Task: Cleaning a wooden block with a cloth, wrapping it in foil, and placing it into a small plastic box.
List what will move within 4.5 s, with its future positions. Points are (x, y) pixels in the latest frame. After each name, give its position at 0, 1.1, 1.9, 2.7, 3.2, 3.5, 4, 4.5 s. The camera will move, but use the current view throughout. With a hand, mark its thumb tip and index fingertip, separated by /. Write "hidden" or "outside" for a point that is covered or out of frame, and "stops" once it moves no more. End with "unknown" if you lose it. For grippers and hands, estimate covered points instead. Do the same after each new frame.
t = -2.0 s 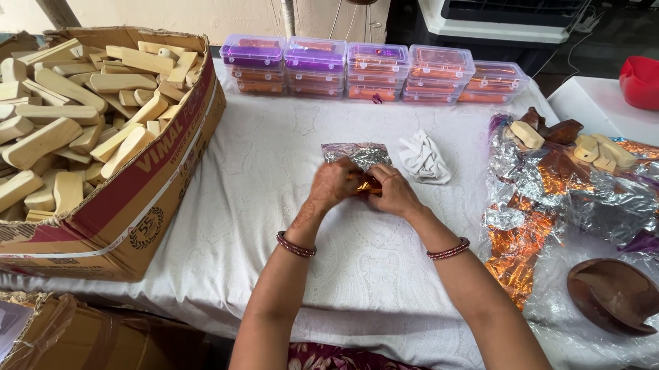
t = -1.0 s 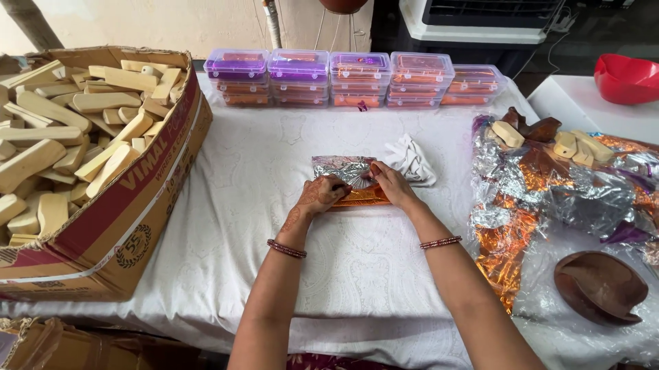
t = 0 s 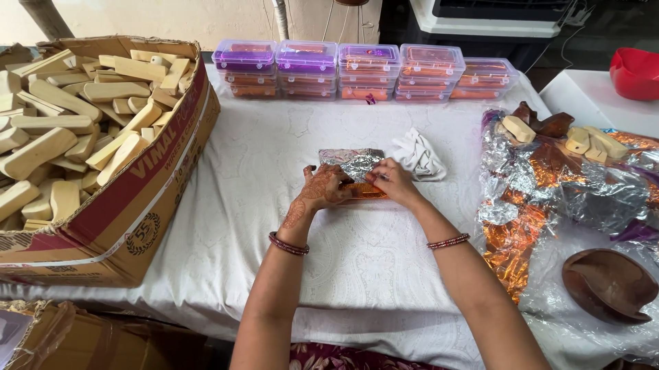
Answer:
left hand: (355, 198)/(350, 182) (345, 184)/(348, 180) (344, 188)/(350, 182) (345, 179)/(331, 155) (354, 186)/(354, 164) (348, 196)/(354, 180) (351, 190)/(353, 175) (347, 185)/(351, 175)
right hand: (367, 178)/(372, 177) (371, 171)/(383, 151) (365, 182)/(371, 177) (378, 180)/(379, 173) (379, 182)/(378, 176) (375, 184)/(371, 164) (374, 195)/(362, 159) (374, 194)/(362, 175)

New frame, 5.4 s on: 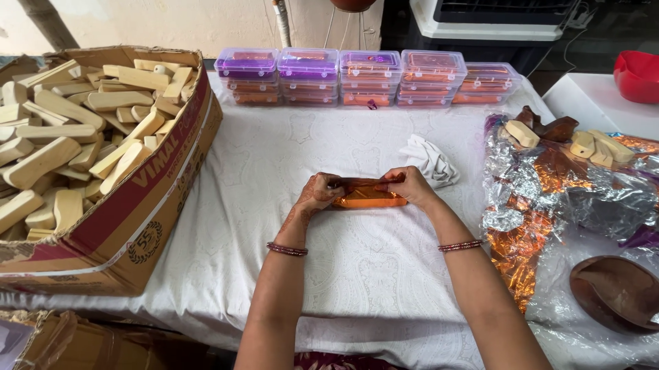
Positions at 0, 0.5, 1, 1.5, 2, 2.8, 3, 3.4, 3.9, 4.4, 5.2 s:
orange foil-wrapped block: (367, 193) (365, 194) (359, 197) (363, 183) (367, 186) (365, 189) (364, 185) (380, 153) (362, 149) (350, 156) (419, 146)
clear plastic box: hidden hidden hidden hidden hidden hidden hidden outside outside outside (367, 190)
left hand: (345, 191)/(345, 188) (346, 189)/(345, 185) (344, 191)/(347, 186) (336, 183)/(332, 168) (356, 191)/(361, 181) (352, 191)/(357, 180) (352, 188)/(356, 171) (115, 167)/outside outside outside (392, 163)/(395, 124)
right hand: (379, 188)/(379, 183) (378, 187)/(379, 185) (368, 212)/(369, 188) (380, 187)/(375, 181) (380, 189)/(369, 178) (376, 189)/(367, 180) (376, 185)/(372, 181) (403, 163)/(400, 161) (383, 156)/(381, 149) (372, 156)/(367, 151) (423, 154)/(422, 145)

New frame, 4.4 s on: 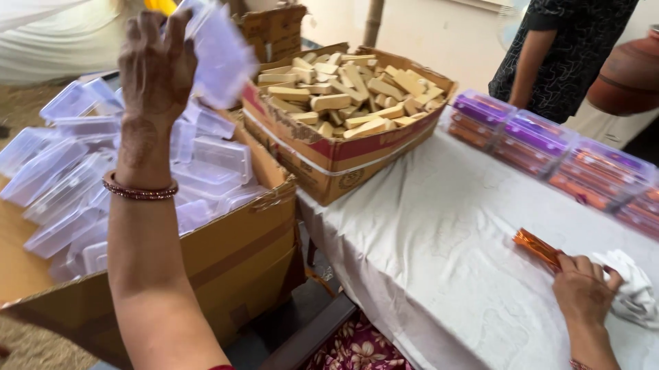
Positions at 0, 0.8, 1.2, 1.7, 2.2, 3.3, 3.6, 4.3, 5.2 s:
orange foil-wrapped block: (542, 251) (642, 299) outside (631, 284) (654, 265) (542, 266) (541, 266) (525, 259) (552, 268)
clear plastic box: (214, 51) (563, 291) (576, 290) (558, 249) (567, 274) (544, 273) (543, 274) (535, 270) (545, 274)
left hand: (188, 45)/(186, 18) (606, 289)/(640, 255) (516, 296)/(542, 253) (534, 249)/(518, 209) (523, 288)/(536, 234) (521, 257)/(526, 243) (517, 256)/(519, 244) (514, 248)/(511, 242) (516, 255)/(520, 247)
right hand: (569, 268)/(565, 260) (639, 310)/(644, 300) outside (656, 312)/(652, 305) (638, 287)/(642, 270) (558, 275)/(549, 261) (553, 274)/(546, 261) (537, 278)/(538, 259) (583, 293)/(591, 296)

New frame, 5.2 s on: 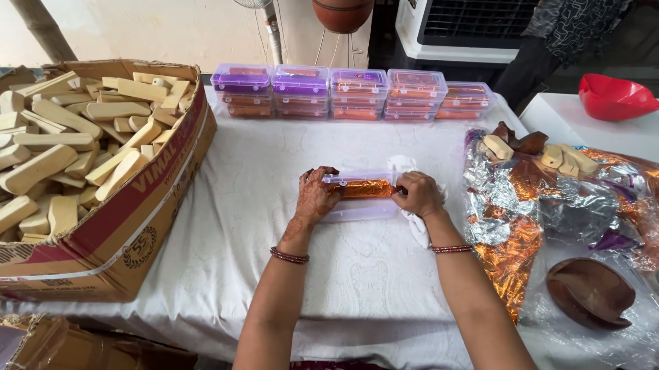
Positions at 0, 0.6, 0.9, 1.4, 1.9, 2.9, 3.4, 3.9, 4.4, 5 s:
orange foil-wrapped block: (366, 189) (362, 190) (359, 189) (369, 192) (340, 173) (322, 135) stops
clear plastic box: (364, 197) (362, 197) (362, 196) (370, 202) (341, 181) (322, 141) stops
white cloth: (417, 206) (417, 206) (417, 206) (444, 213) (429, 200) (436, 179) (438, 182) (424, 167) (416, 161) (375, 179)
pale wooden block: (120, 176) (120, 176) (120, 176) (120, 176) (120, 176) (120, 176) (120, 176) (120, 176) (129, 173) (127, 144)
left hand: (340, 193)/(339, 184) (347, 206)/(337, 181) (334, 198)/(334, 190) (369, 244)/(368, 192) (338, 191)/(343, 182) (129, 101)/(90, 95) (88, 201)/(93, 182) (54, 217)/(54, 187) (104, 175)/(99, 146) (113, 163)/(109, 154)
right hand: (392, 191)/(397, 189) (379, 199)/(398, 184) (382, 198)/(400, 188) (386, 192)/(394, 192) (403, 184)/(402, 182) (404, 187)/(405, 185) (404, 201)/(402, 188) (426, 185)/(421, 179) (421, 189)/(416, 184) (416, 188)/(410, 182)

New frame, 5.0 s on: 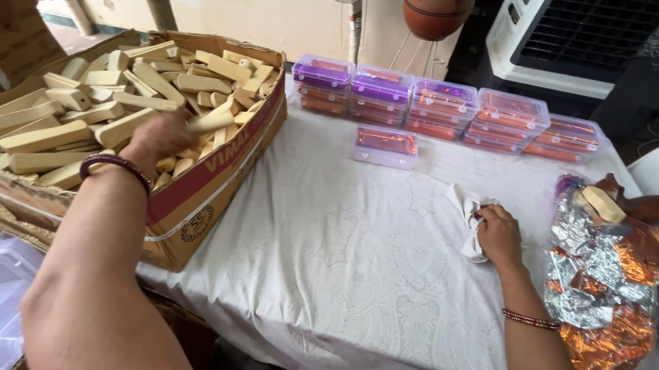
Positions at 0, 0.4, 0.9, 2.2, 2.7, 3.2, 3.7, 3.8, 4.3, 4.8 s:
white cloth: (471, 219) (470, 221) (471, 223) (476, 218) (460, 206) (481, 213) (467, 234) (474, 228) (461, 227) (454, 227)
pale wooden block: (209, 122) (216, 149) (202, 139) (437, 207) (439, 211) (440, 215) (443, 240) (450, 233) (444, 223) (438, 212)
pale wooden block: hidden hidden hidden (497, 223) (487, 223) (476, 223) (466, 223) stops
left hand: (192, 136)/(190, 127) (204, 164)/(202, 155) (198, 146)/(199, 130) (431, 204)/(427, 181) (424, 195)/(440, 205) (434, 203)/(437, 193) (454, 227)/(457, 222) (458, 230)/(457, 217) (438, 201)/(454, 209) (429, 200)/(437, 193)
right hand: (483, 221)/(477, 212) (484, 223)/(480, 215) (481, 225)/(476, 217) (475, 213)/(470, 204) (436, 212)/(445, 198) (489, 202)/(485, 204) (467, 213)/(468, 210) (480, 206)/(479, 207) (448, 217)/(455, 204) (458, 214)/(463, 205)

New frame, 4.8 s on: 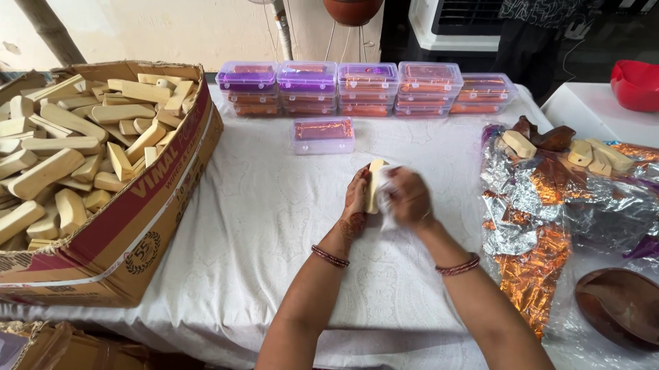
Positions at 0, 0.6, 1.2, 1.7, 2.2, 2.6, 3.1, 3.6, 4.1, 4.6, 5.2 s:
white cloth: (388, 195) (405, 193) (412, 190) (383, 197) (379, 198) (407, 180) (381, 199) (399, 191) (371, 202) (390, 193) (406, 196)
pale wooden block: (375, 185) (384, 190) (393, 203) (383, 188) (374, 173) (382, 189) (373, 206) (379, 206) (376, 196) (374, 186) (387, 208)
left hand: (368, 176)/(375, 169) (384, 180)/(385, 169) (403, 195)/(398, 184) (378, 178)/(389, 179) (358, 171)/(370, 160) (387, 185)/(386, 172) (369, 176)/(386, 183) (392, 191)/(393, 181) (363, 178)/(379, 182) (370, 178)/(375, 171) (394, 190)/(399, 186)
right hand: (389, 183)/(392, 173) (404, 175)/(408, 173) (407, 171)/(415, 170) (371, 198)/(380, 181) (378, 189)/(383, 177) (405, 165)/(415, 156) (371, 190)/(380, 174) (407, 166)/(406, 166) (365, 190)/(362, 177) (395, 172)/(398, 162) (411, 175)/(409, 159)

